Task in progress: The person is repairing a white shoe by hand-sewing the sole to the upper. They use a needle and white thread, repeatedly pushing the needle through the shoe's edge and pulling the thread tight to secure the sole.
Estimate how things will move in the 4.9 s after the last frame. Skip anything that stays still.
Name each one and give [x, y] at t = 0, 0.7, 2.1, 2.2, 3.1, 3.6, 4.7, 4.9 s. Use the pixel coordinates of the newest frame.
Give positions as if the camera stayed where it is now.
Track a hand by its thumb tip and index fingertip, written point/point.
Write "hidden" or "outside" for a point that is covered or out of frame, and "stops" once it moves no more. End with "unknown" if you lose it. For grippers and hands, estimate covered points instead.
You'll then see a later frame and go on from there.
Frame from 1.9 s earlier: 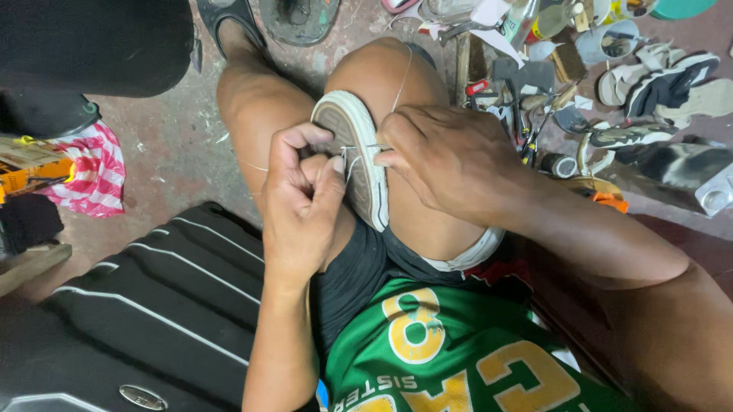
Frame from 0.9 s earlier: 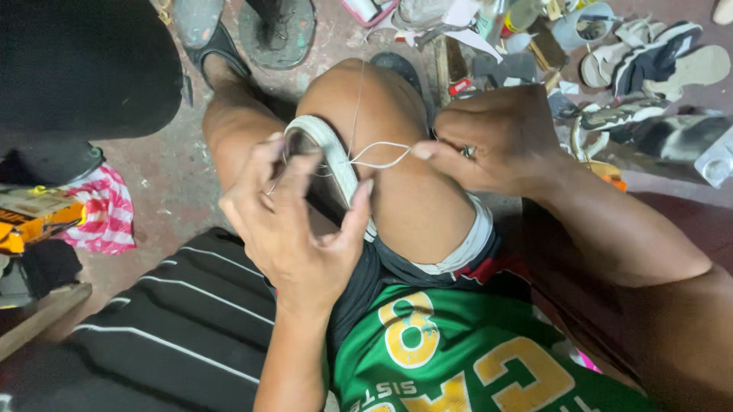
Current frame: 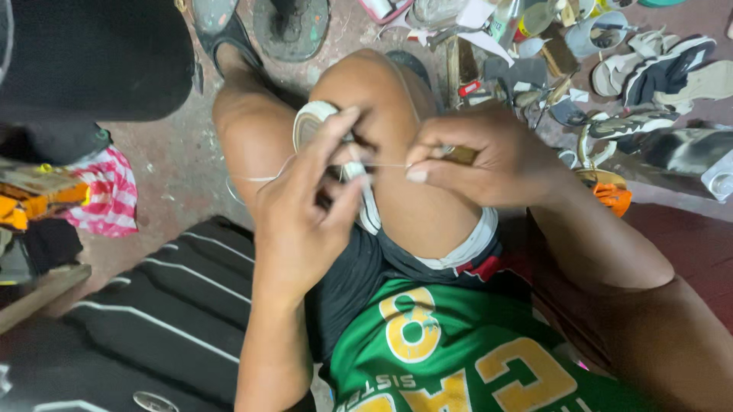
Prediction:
white shoe with brown sole: [332, 154] [345, 152] [341, 161] [339, 160] [335, 161] [344, 164] [344, 156] [338, 171]
sewing awl needle with handle: [449, 154] hidden [380, 159] [383, 155] [377, 153] [451, 137] [385, 138] [389, 154]
white thread: [378, 166] [382, 185] [335, 165] [333, 167] [294, 164] [347, 161] [340, 143] [359, 165]
left hand: [358, 182]/[340, 117] [392, 194]/[304, 106] [307, 184]/[299, 185] [300, 191]/[298, 194] [199, 197]/[167, 190] [339, 175]/[312, 175] [324, 168]/[306, 202] [311, 161]/[297, 198]
right hand: [408, 173]/[413, 161] outside [343, 194]/[337, 135] [340, 193]/[335, 133] [343, 178]/[341, 132] [401, 199]/[398, 71] [363, 196]/[354, 77] [369, 175]/[369, 153]

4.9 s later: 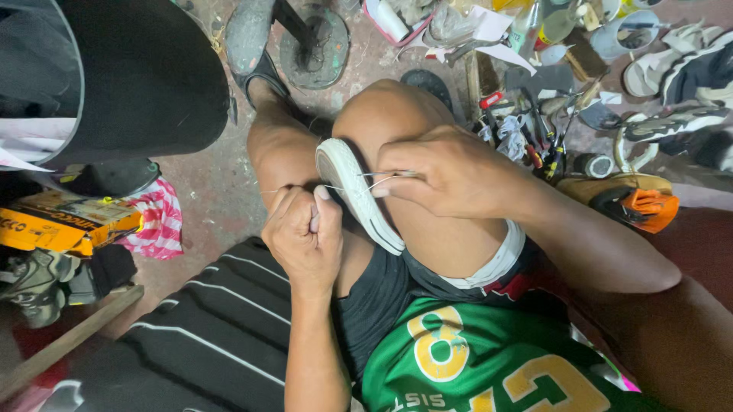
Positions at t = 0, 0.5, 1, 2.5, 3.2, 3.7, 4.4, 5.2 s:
white shoe with brown sole: [353, 192] [355, 188] [358, 186] [359, 193] [367, 196] [364, 197] [362, 198] [368, 200]
sewing awl needle with handle: [401, 174] [457, 123] [409, 166] [401, 204] [404, 194] [396, 185] [407, 174] [420, 188]
white thread: [372, 185] [391, 172] [334, 201] [344, 201] [351, 199] [349, 203] [355, 206] [366, 211]
left hand: [326, 185]/[315, 219] [352, 197]/[331, 187] [368, 198]/[312, 210] [389, 220]/[333, 189] [387, 215]/[340, 184] [385, 212]/[340, 180] [360, 224]/[324, 210] [346, 201]/[355, 194]
right hand: [382, 195]/[382, 173] [446, 134]/[440, 152] [379, 175]/[388, 188] [415, 211]/[388, 194] [433, 205]/[400, 189] [418, 185]/[397, 179] [402, 181]/[412, 176] [404, 199]/[405, 191]

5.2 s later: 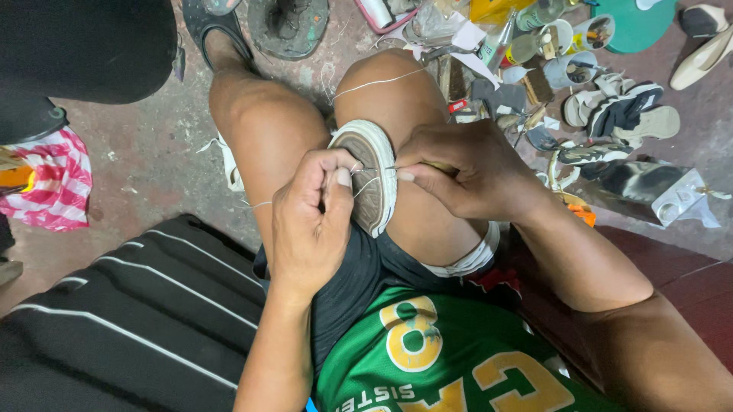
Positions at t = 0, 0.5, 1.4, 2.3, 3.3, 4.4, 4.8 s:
white shoe with brown sole: [366, 174] [370, 168] [373, 171] [375, 155] [382, 148] [387, 166] [384, 168]
sewing awl needle with handle: [421, 167] [393, 166] [400, 170] [453, 151] [420, 182] [393, 171] [414, 172]
white thread: [364, 185] [370, 183] [373, 187] [369, 160] [406, 186] [381, 168] [394, 198]
left hand: [344, 172]/[354, 166] [350, 179]/[340, 154] [355, 180]/[344, 166] [402, 177]/[356, 134] [400, 164]/[394, 156] [419, 202]/[379, 109] [425, 209]/[360, 109]
right hand: [403, 177]/[405, 169] [414, 166]/[421, 161] [418, 174]/[417, 167] [421, 159]/[440, 148] [424, 232]/[424, 176] [404, 179]/[412, 168] [599, 57]/[597, 67]

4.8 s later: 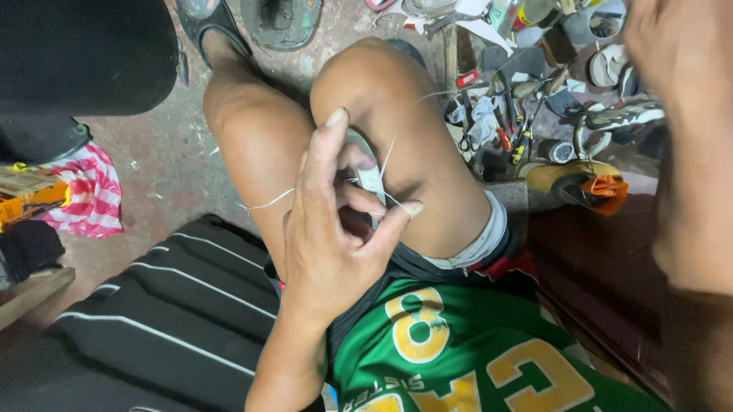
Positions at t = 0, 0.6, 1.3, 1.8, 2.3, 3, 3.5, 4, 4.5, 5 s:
white shoe with brown sole: [363, 172] [353, 175] [348, 176] [348, 173] [352, 173] [352, 177] [358, 176] [365, 171] stops
sewing awl needle with handle: [401, 170] [433, 169] [399, 174] [398, 170] [385, 156] [402, 155] [401, 163] [400, 172] [399, 181] [392, 176]
white thread: [389, 195] [357, 181] [346, 193] [295, 174] [341, 184] [338, 187] [328, 202] [310, 133] [344, 175] [346, 174]
left hand: [413, 209]/[328, 116] [342, 208]/[310, 169] [338, 203]/[298, 217] [240, 187]/[196, 171] [346, 187]/[317, 208] [304, 193]/[304, 194] [359, 191]/[304, 214] [290, 175]/[221, 118] [380, 201]/[336, 127] [379, 201]/[340, 125]
right hand: [615, 17]/[614, 28] [399, 206]/[386, 147] [359, 198]/[351, 156] [359, 207]/[354, 130] [371, 237]/[365, 125] [385, 192]/[391, 155] [388, 151]/[402, 172] [481, 111]/[449, 107] [419, 188]/[391, 167] [435, 195]/[399, 170]

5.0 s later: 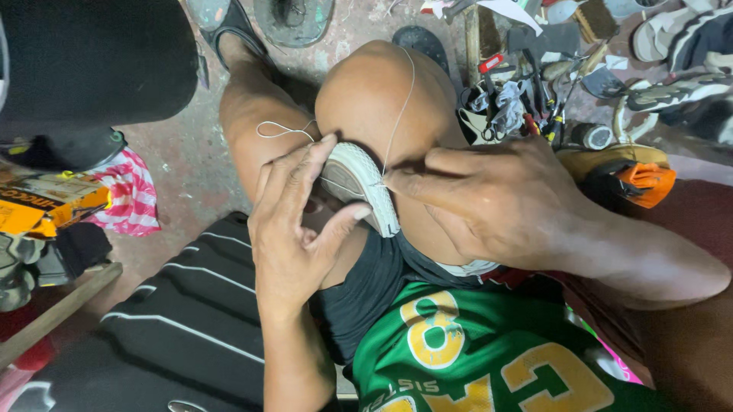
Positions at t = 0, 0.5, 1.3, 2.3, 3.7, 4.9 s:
white shoe with brown sole: [360, 185] [349, 188] [350, 194] [345, 196] [375, 176] [352, 189]
sewing awl needle with handle: [387, 184] [380, 174] [394, 165] [411, 151] [457, 128] [418, 173]
white thread: [339, 185] [332, 186] [336, 188] [336, 187] [367, 170] [345, 214]
left hand: [375, 211]/[328, 136] [366, 200]/[315, 166] [369, 205]/[319, 171] [369, 199]/[306, 162] [336, 199]/[321, 193] [292, 224]/[303, 221]
right hand: [433, 203]/[394, 178] [412, 174]/[386, 170] [407, 169]/[393, 165] [379, 178]/[397, 170] [432, 146]/[441, 146] [390, 184]/[396, 176]

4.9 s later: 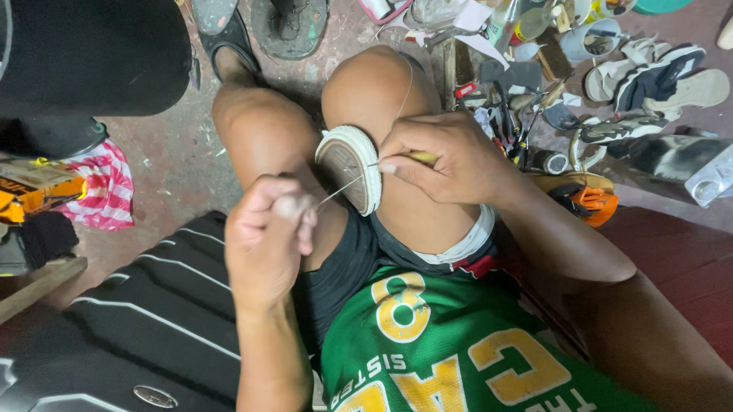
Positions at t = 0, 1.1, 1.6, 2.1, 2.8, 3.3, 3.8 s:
white shoe with brown sole: [349, 168] [357, 165] [356, 159] [362, 153] [365, 161] [366, 164] [364, 171]
sewing awl needle with handle: [410, 158] [378, 166] [414, 154] [465, 162] [414, 166] [388, 186] hidden
white thread: [341, 189] [361, 178] [353, 165] [402, 156] [380, 174] [365, 190] [382, 195]
left hand: [292, 192]/[302, 191] [348, 175]/[334, 152] [379, 174]/[338, 144] [401, 179]/[373, 153] [353, 179]/[342, 137] [398, 195]/[364, 110] [403, 204]/[351, 113]
right hand: [385, 167]/[390, 160] [380, 179]/[402, 163] [398, 167]/[437, 152] [426, 166]/[475, 159] [399, 185]/[403, 162] [385, 198]/[389, 186] [594, 52]/[593, 22]

